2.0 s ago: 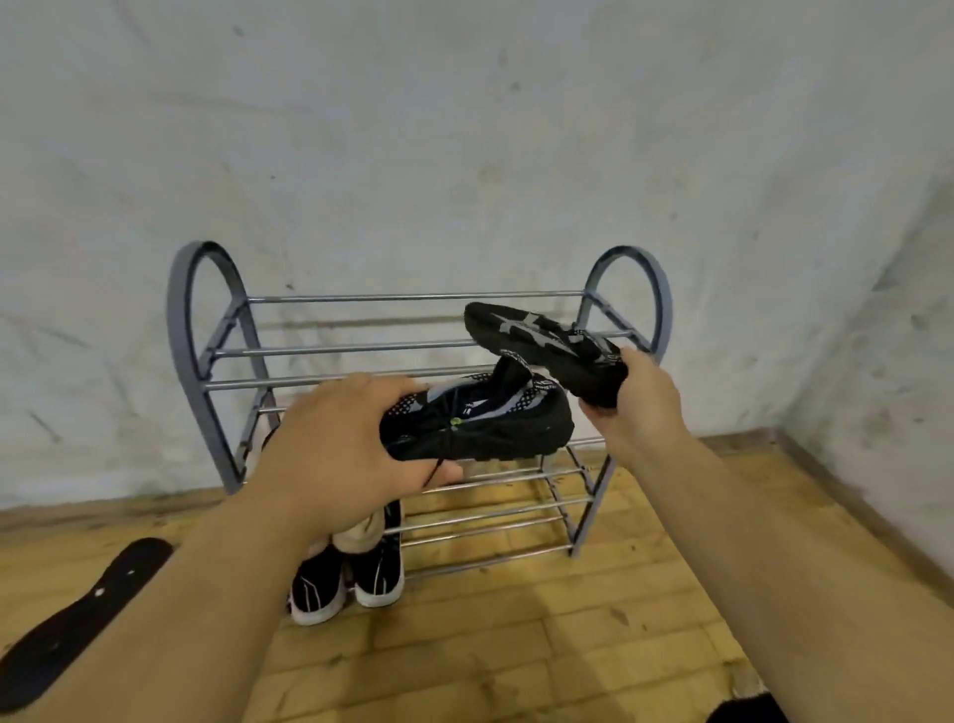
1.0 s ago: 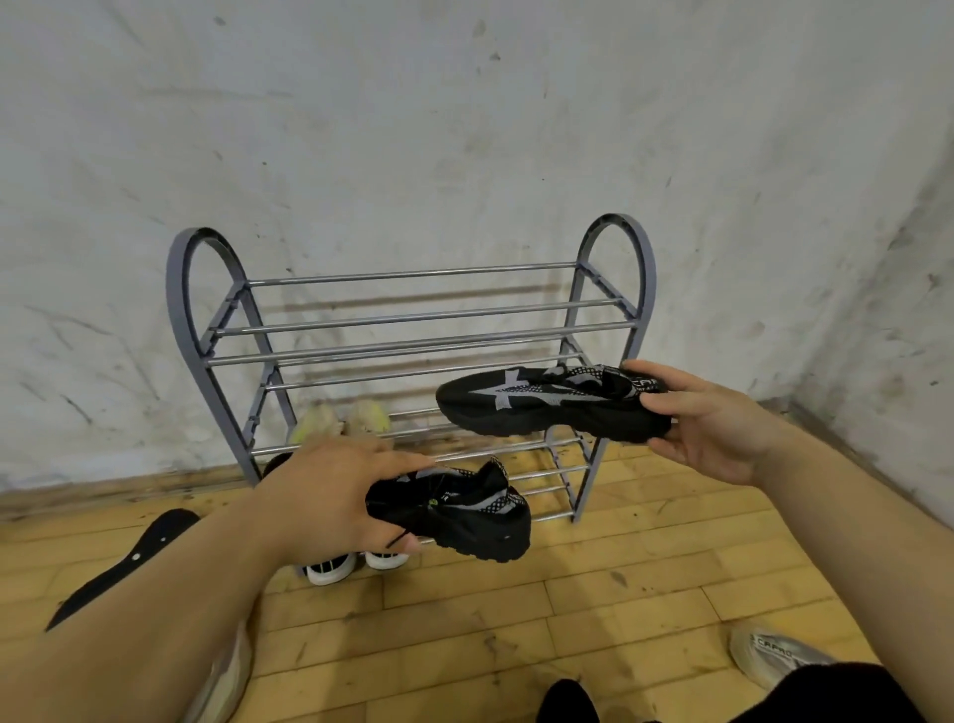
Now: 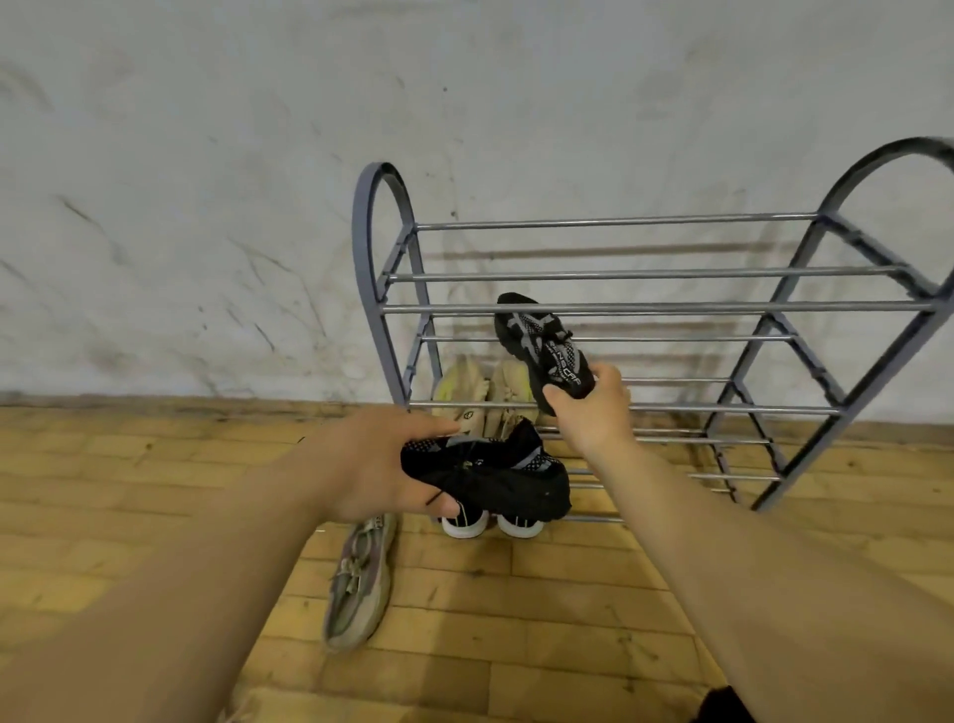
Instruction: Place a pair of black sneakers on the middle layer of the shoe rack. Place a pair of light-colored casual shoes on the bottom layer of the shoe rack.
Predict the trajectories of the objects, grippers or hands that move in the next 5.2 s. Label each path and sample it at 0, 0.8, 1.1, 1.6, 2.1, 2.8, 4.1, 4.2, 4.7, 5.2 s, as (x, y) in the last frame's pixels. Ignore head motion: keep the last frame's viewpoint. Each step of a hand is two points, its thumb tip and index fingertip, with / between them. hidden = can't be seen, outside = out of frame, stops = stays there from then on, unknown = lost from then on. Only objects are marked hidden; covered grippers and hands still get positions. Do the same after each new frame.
black sneaker with grey pattern: (543, 349) (557, 353) (557, 353) (557, 353) (557, 353) (521, 347) (518, 340) (518, 340) (518, 340) hidden
black sneaker with grey pattern: (481, 473) (565, 446) (662, 434) (606, 436) (483, 460) (460, 350) (444, 356) stops
beige casual shoe with mauve trim: (359, 578) (359, 578) (359, 578) (359, 578) (359, 578) (359, 578) (359, 578) (359, 578) (359, 578) (300, 582)
left hand: (455, 509)/(463, 417) (533, 495)/(538, 371) (634, 465)/(579, 335) (639, 472)/(585, 392) (483, 474)/(472, 408) (453, 355)/(451, 342) (370, 574)/(343, 525) (355, 608)/(317, 559) (369, 618)/(325, 582) (335, 622)/(312, 594)
right hand: (549, 386)/(584, 369) (632, 423)/(592, 391) (740, 405)/(703, 387) (710, 460)/(673, 411) (628, 471)/(609, 422) (503, 378)/(519, 331) (475, 519)/(470, 475) (454, 551)/(450, 503) (368, 584)/(388, 555) (370, 589)/(364, 557)

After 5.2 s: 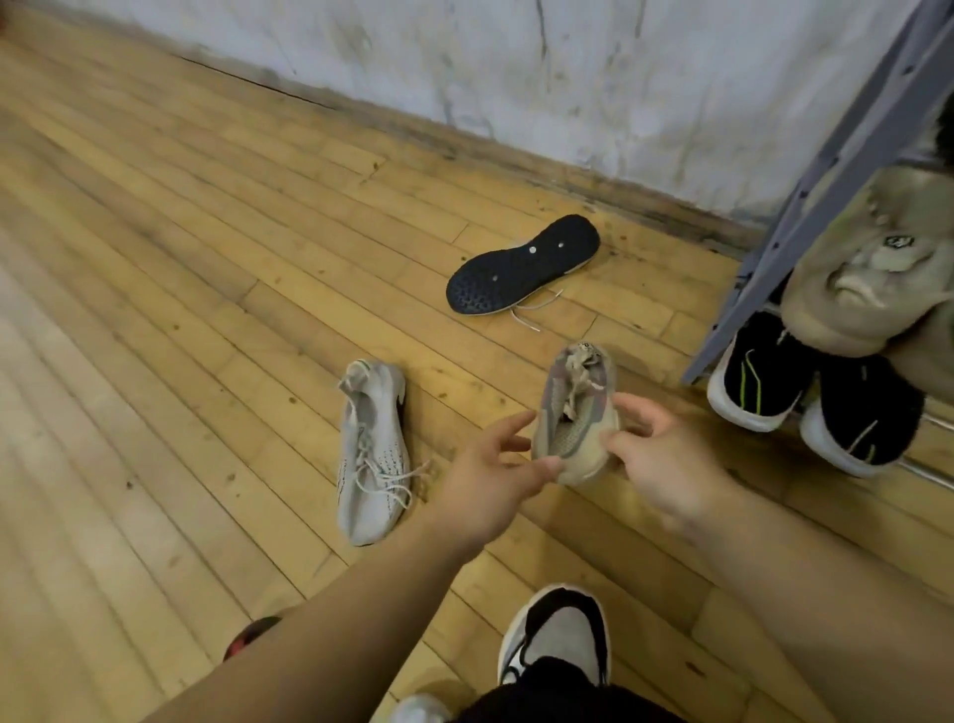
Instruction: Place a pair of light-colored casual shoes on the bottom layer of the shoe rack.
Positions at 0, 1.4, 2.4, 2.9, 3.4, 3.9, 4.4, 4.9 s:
beige casual shoe with mauve trim: (575, 411) hidden hidden hidden outside outside outside outside

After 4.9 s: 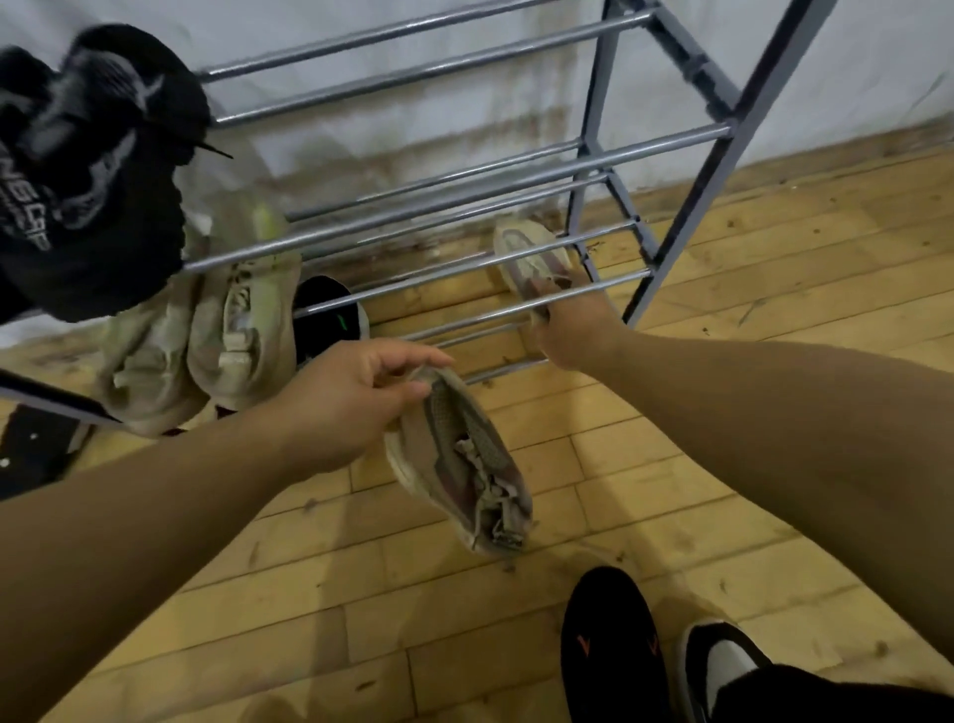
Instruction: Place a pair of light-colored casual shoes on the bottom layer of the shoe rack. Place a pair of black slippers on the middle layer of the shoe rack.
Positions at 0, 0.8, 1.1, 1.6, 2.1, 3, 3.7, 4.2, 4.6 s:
beige casual shoe with mauve trim: (461, 459) (462, 446) (477, 421) (488, 345) (486, 294) (504, 303) stops
beige casual shoe with mauve trim: (537, 268) (561, 295) stops
black shoe with orange marks: (613, 648) (613, 648) (613, 648) (613, 648) (613, 648) (670, 661) outside outside outside
left hand: (430, 376)/(458, 362) (389, 368)/(409, 345) (419, 351)/(434, 329) (437, 390)/(420, 313) (438, 393)/(420, 313) (553, 582)/(541, 466) outside outside outside
right hand: (537, 318)/(524, 273) (482, 469)/(479, 371) (514, 515)/(498, 397) (486, 402)/(495, 335) (485, 345)/(482, 293) (687, 531)/(663, 521) outside outside outside

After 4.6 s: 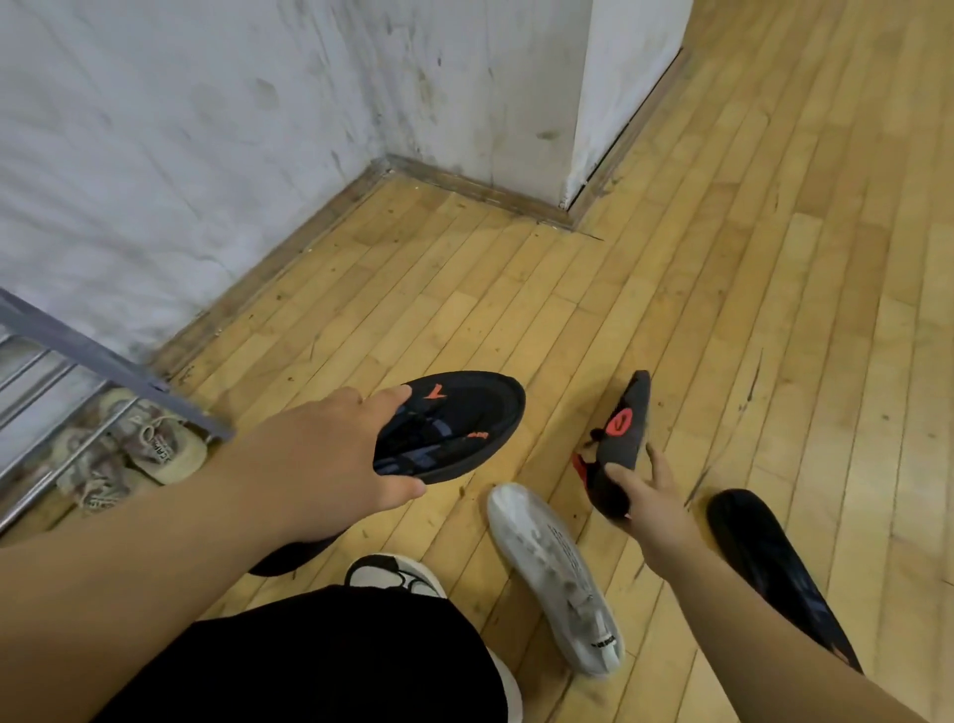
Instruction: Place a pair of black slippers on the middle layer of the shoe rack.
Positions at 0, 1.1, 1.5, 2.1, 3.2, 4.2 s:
black shoe with orange marks: (402, 450) (396, 461) (201, 374) hidden hidden hidden
black shoe with red heel tab: (617, 444) (647, 483) (647, 483) hidden hidden hidden
black shoe with orange marks: (775, 574) (754, 555) (474, 362) outside outside outside
left hand: (432, 472)/(412, 367) (424, 483)/(401, 380) (276, 400)/(209, 281) unknown
right hand: (611, 465)/(647, 441) (722, 589)/(801, 551) (476, 441)/(523, 331) outside outside unknown

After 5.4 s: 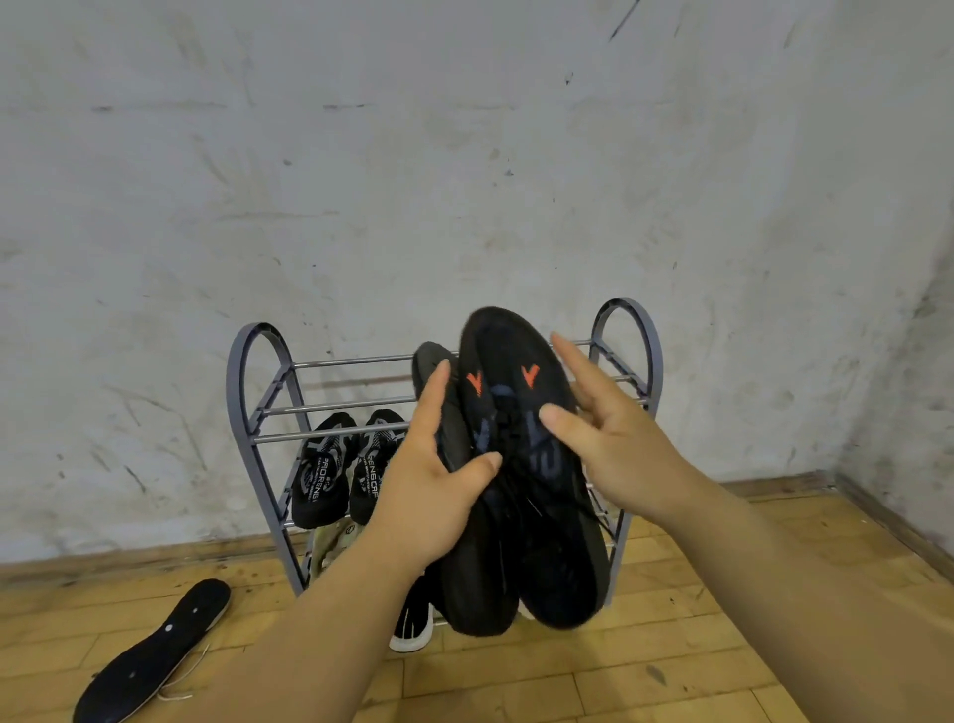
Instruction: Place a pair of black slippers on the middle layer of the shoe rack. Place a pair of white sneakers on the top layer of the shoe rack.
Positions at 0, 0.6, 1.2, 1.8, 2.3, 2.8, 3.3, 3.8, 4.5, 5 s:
black shoe with orange marks: (462, 492) (425, 463) (433, 432) (452, 444) (453, 607) (501, 576) (513, 509) (525, 509) stops
black shoe with orange marks: (534, 465) (494, 431) (500, 424) (522, 431) (655, 593) (598, 567) (573, 507) (572, 507) (567, 501) (567, 501)
left hand: (495, 457)/(448, 358) (418, 416)/(409, 381) (458, 409)/(406, 359) (477, 478)/(462, 403) (473, 663)/(501, 556) (536, 608)/(511, 540) (537, 527)/(517, 489) (566, 541)/(541, 499) outside outside/(890, 642)
right hand: (544, 402)/(548, 328) (514, 429)/(508, 372) (508, 418)/(509, 370) (531, 417)/(535, 375) (667, 578)/(625, 540) (605, 552)/(597, 518) (572, 496)/(571, 482) (591, 529)/(587, 510) outside outside

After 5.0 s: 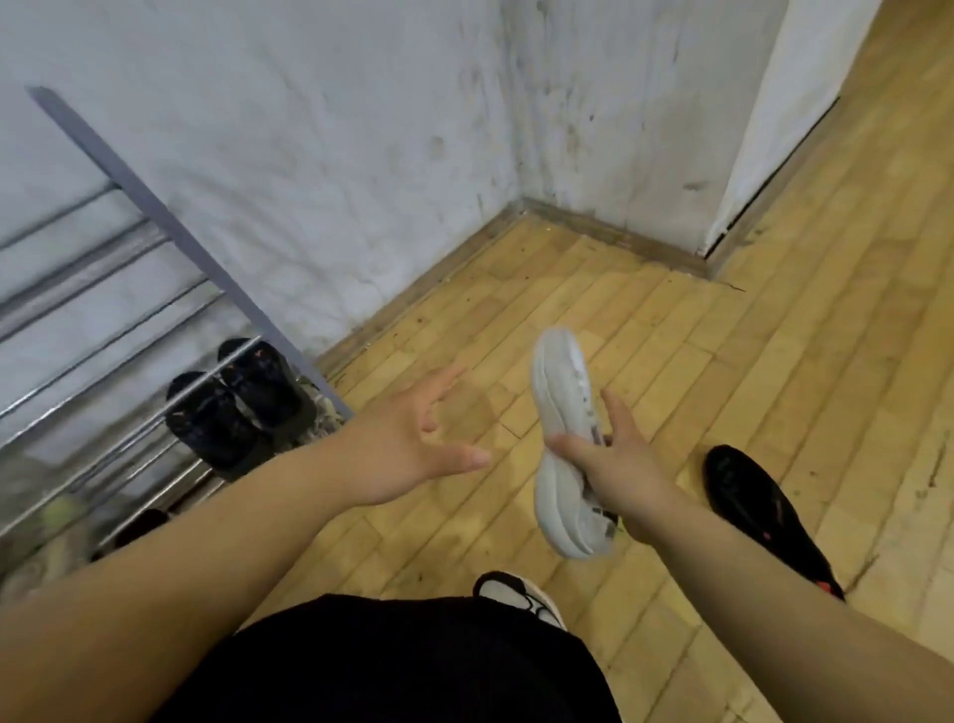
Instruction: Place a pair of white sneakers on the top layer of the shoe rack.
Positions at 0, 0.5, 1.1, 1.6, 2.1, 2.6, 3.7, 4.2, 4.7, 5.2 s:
white sneaker: (569, 443) hidden outside outside outside outside outside outside (119, 391) (149, 360)

